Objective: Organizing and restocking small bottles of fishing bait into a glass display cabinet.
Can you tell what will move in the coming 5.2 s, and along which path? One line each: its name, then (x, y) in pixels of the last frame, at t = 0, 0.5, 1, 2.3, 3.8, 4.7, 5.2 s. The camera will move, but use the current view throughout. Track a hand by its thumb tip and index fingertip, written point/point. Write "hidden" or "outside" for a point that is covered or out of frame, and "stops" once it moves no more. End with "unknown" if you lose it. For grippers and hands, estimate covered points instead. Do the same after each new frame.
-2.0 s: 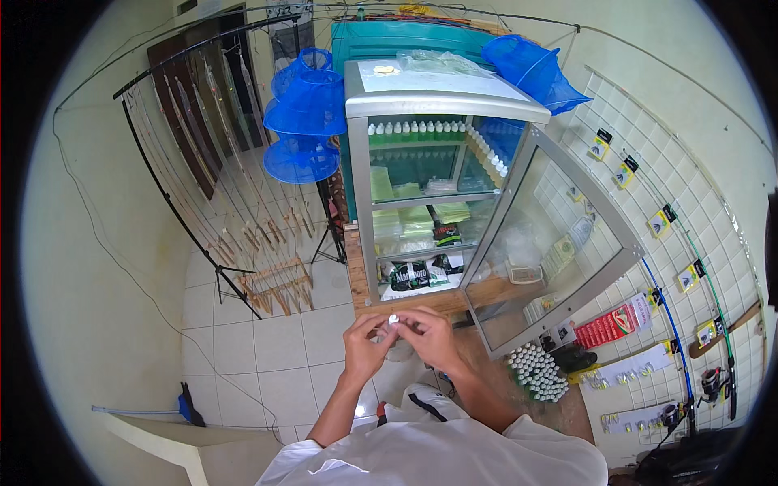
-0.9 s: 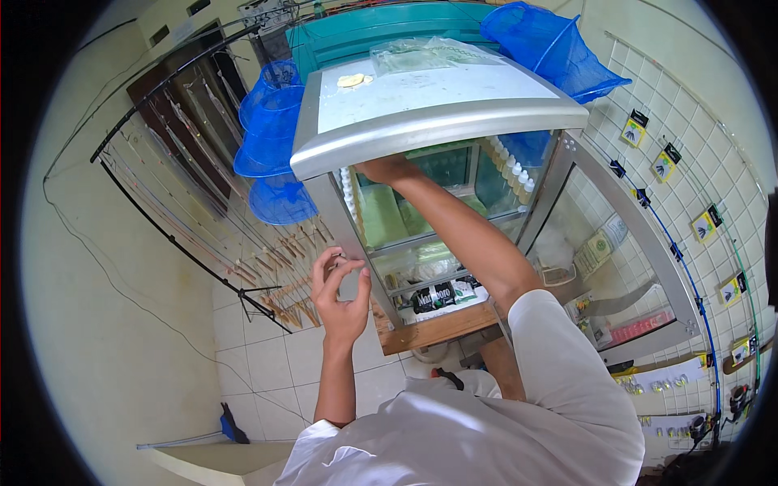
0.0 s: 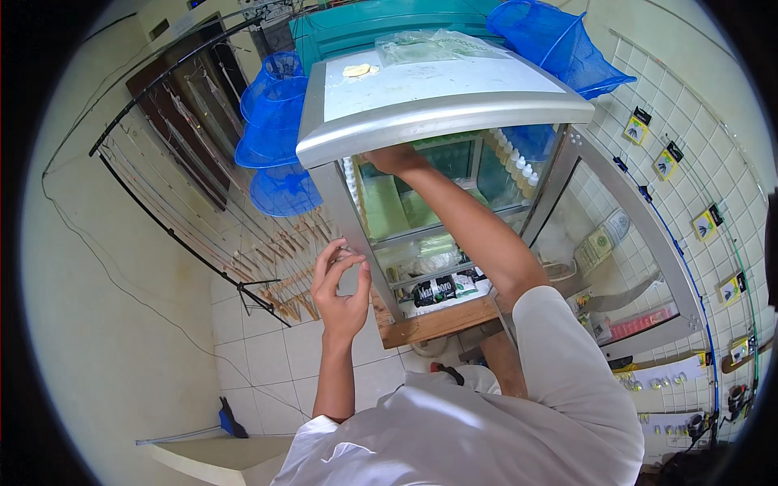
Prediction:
glass cabinet door with silver frame: (610, 253) (610, 253) (610, 253) (467, 237) (455, 238) stops
left hand: (364, 265)/(361, 260) (378, 299)/(376, 293) (460, 352)/(460, 345) (424, 353)/(416, 331) (499, 423)/(503, 413) (523, 368)/(525, 362) (519, 369)/(527, 359)
right hand: (361, 151)/(357, 124) (437, 224)/(463, 229) (659, 383)/(648, 385) (439, 340)/(430, 320) (537, 414)/(536, 408) (542, 372)/(543, 365) (532, 370)/(530, 364)

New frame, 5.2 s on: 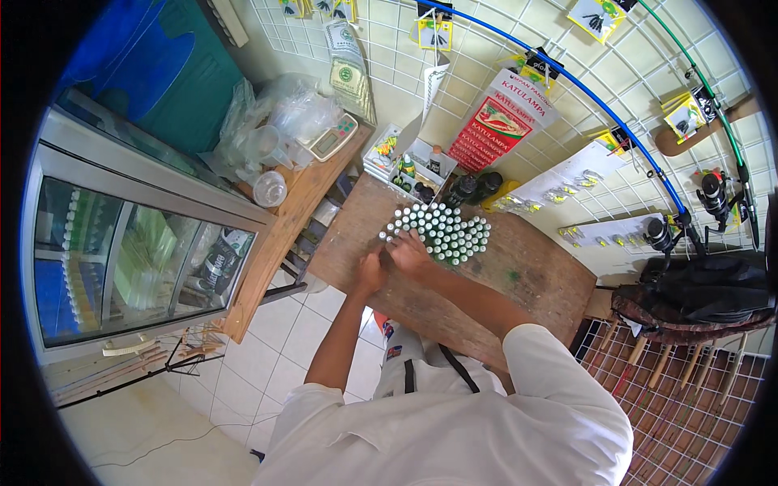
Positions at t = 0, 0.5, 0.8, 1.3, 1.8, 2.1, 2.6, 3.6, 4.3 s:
glass cabinet door with silver frame: (140, 265) (140, 265) (140, 265) (140, 265) (129, 254) (127, 262) (194, 216) (227, 165) (227, 165)
small white-capped bait bottle: (389, 241) (378, 271) (366, 280) (279, 321) (213, 363) (204, 365) (211, 363) (217, 349) (99, 265)
left hand: (383, 260)/(385, 243) (378, 276)/(377, 262) (370, 287)/(368, 275) (291, 328)/(286, 315) (223, 365)/(217, 355) (215, 366)/(207, 356) (225, 363)/(214, 353) (230, 355)/(217, 344) (128, 335)/(118, 338)
right hand: (395, 253)/(390, 246) (386, 274)/(381, 266) (373, 285)/(365, 274) (269, 303)/(259, 290) (161, 332)/(153, 307) (173, 341)/(168, 316) (311, 304)/(304, 290) (223, 372)/(212, 352) (101, 273)/(98, 257)

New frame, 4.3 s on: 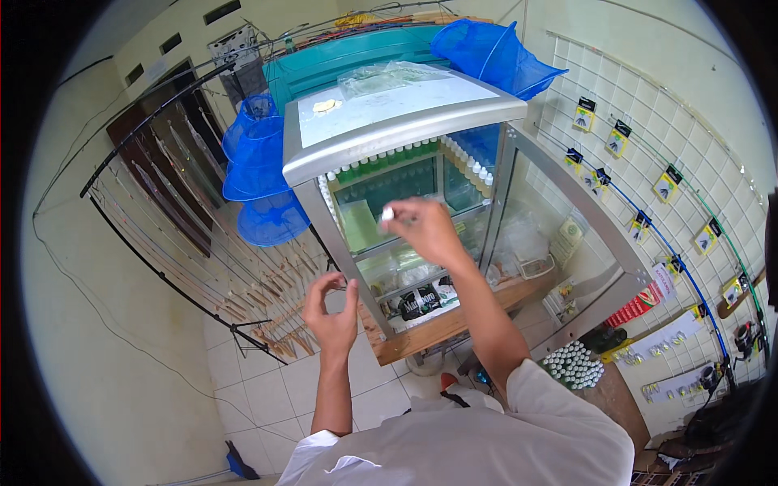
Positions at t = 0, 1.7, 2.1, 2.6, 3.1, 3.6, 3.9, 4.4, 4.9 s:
glass cabinet door with silver frame: (565, 243) (565, 243) (565, 243) (561, 250) (498, 255) (427, 232) (418, 238) stops
left hand: (355, 283)/(341, 276) (350, 298)/(343, 297) (433, 364)/(429, 348) (466, 379)/(466, 365) (448, 381)/(449, 366) (405, 341)/(387, 313) (412, 353)/(393, 327) (482, 405)/(484, 387) (534, 397)/(537, 387)
right hand: (387, 225)/(387, 212) (370, 194)/(382, 190) (530, 358)/(538, 365) (568, 349)/(552, 342) (495, 359)/(480, 360) (412, 333)/(402, 321) (430, 367)/(426, 346) (496, 403)/(500, 392) (544, 406)/(545, 398)

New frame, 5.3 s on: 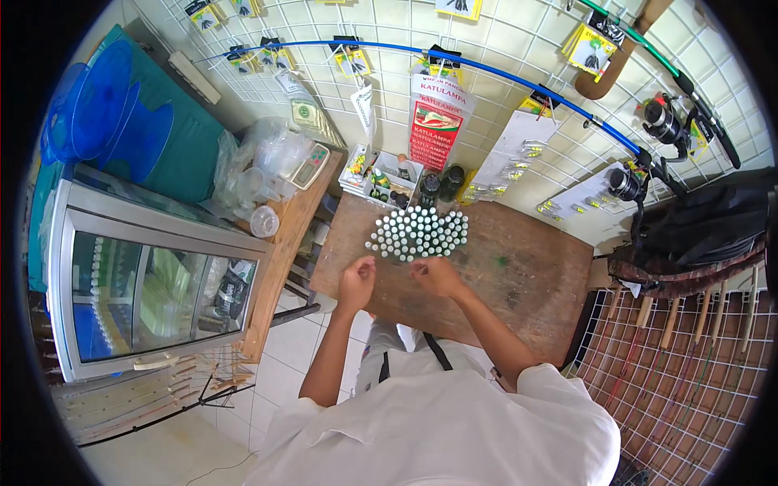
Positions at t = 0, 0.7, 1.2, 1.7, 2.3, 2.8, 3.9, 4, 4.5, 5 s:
glass cabinet door with silver frame: (158, 295) (158, 295) (158, 295) (158, 295) (153, 279) (171, 297) (183, 241) stops
small white-capped bait bottle: hidden (375, 250) (343, 265) (278, 336) (245, 407) (244, 410) (259, 400) (260, 397) (248, 365) (129, 292)
left hand: (374, 270)/(373, 262) (367, 251)/(366, 241) (349, 271)/(342, 260) (285, 335)/(280, 326) (252, 406)/(243, 400) (250, 410)/(241, 405) (267, 400)/(258, 394) (268, 398)/(259, 391) (256, 370)/(244, 363) (182, 368)/(167, 364)
right hand: (413, 275)/(412, 266) (381, 254)/(377, 249) (351, 274)/(345, 261) (296, 347)/(278, 328) (173, 346)/(165, 325) (229, 347)/(221, 330) (336, 296)/(333, 294) (315, 330)/(313, 326) (250, 372)/(247, 361) (131, 300)/(128, 287)

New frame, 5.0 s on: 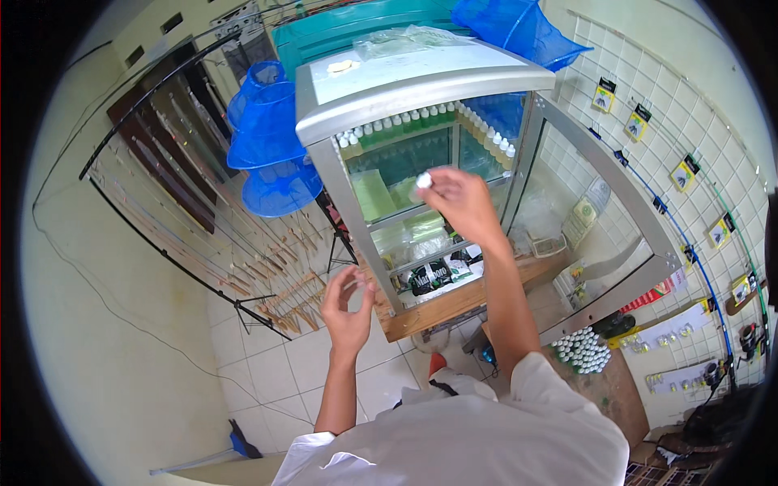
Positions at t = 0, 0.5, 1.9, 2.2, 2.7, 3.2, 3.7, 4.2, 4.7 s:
glass cabinet door with silver frame: (583, 225) (583, 225) (583, 225) (583, 225) (570, 229) (533, 236) (457, 214) (440, 207) (440, 205)
left hand: (370, 287)/(355, 268) (362, 262)/(352, 252) (388, 304)/(381, 290) (444, 341)/(439, 323) (514, 379)/(517, 359) (482, 371)/(482, 358) (425, 332)/(415, 304) (411, 325)/(406, 300) (452, 377)/(455, 360)
right hand: (420, 194)/(422, 181) (367, 143)/(364, 121) (439, 224)/(451, 222) (521, 334)/(528, 330) (597, 320)/(582, 306) (543, 335)/(527, 327) (425, 319)/(419, 286) (415, 317)/(412, 288) (476, 397)/(475, 384)

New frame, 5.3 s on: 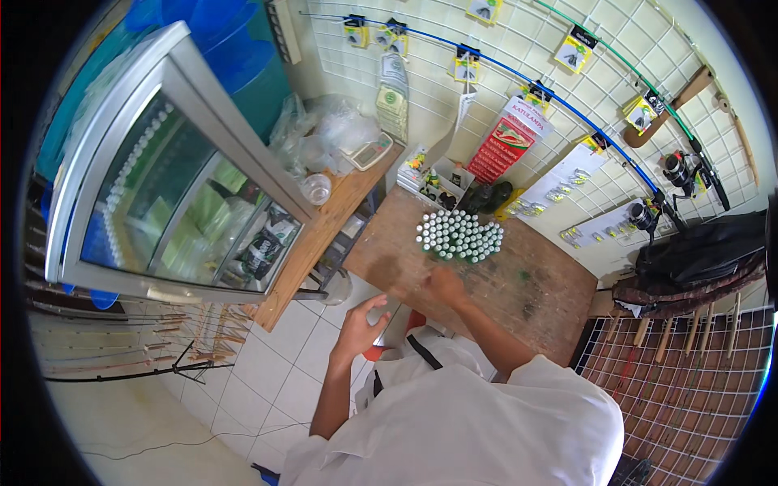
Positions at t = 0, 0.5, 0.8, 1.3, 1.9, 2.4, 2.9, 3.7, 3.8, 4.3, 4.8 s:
glass cabinet door with silver frame: (182, 200) (182, 200) (182, 200) (182, 200) (182, 200) (182, 200) (198, 208) (330, 143) (330, 140) (322, 146) (322, 146)
small white-capped bait bottle: hidden hidden hidden (398, 263) (339, 305) (274, 335) (258, 342) (270, 338) (270, 338) (280, 333) (254, 314)
left hand: (387, 315)/(383, 296) (408, 265)/(400, 252) (413, 271)/(404, 261) (396, 276)/(391, 261) (344, 312)/(339, 301) (283, 343)/(272, 331) (268, 349)/(258, 337) (278, 347)/(269, 334) (279, 347)/(270, 335) (287, 345)/(278, 332) (267, 327)/(251, 316)
right hand: (421, 286)/(423, 280) (414, 251)/(415, 248) (415, 255)/(416, 253) (399, 267)/(398, 263) (327, 284)/(321, 275) (218, 291)/(207, 274) (228, 299)/(221, 283) (420, 213)/(407, 208) (423, 208)/(411, 205) (382, 265)/(389, 264) (253, 320)/(248, 306)

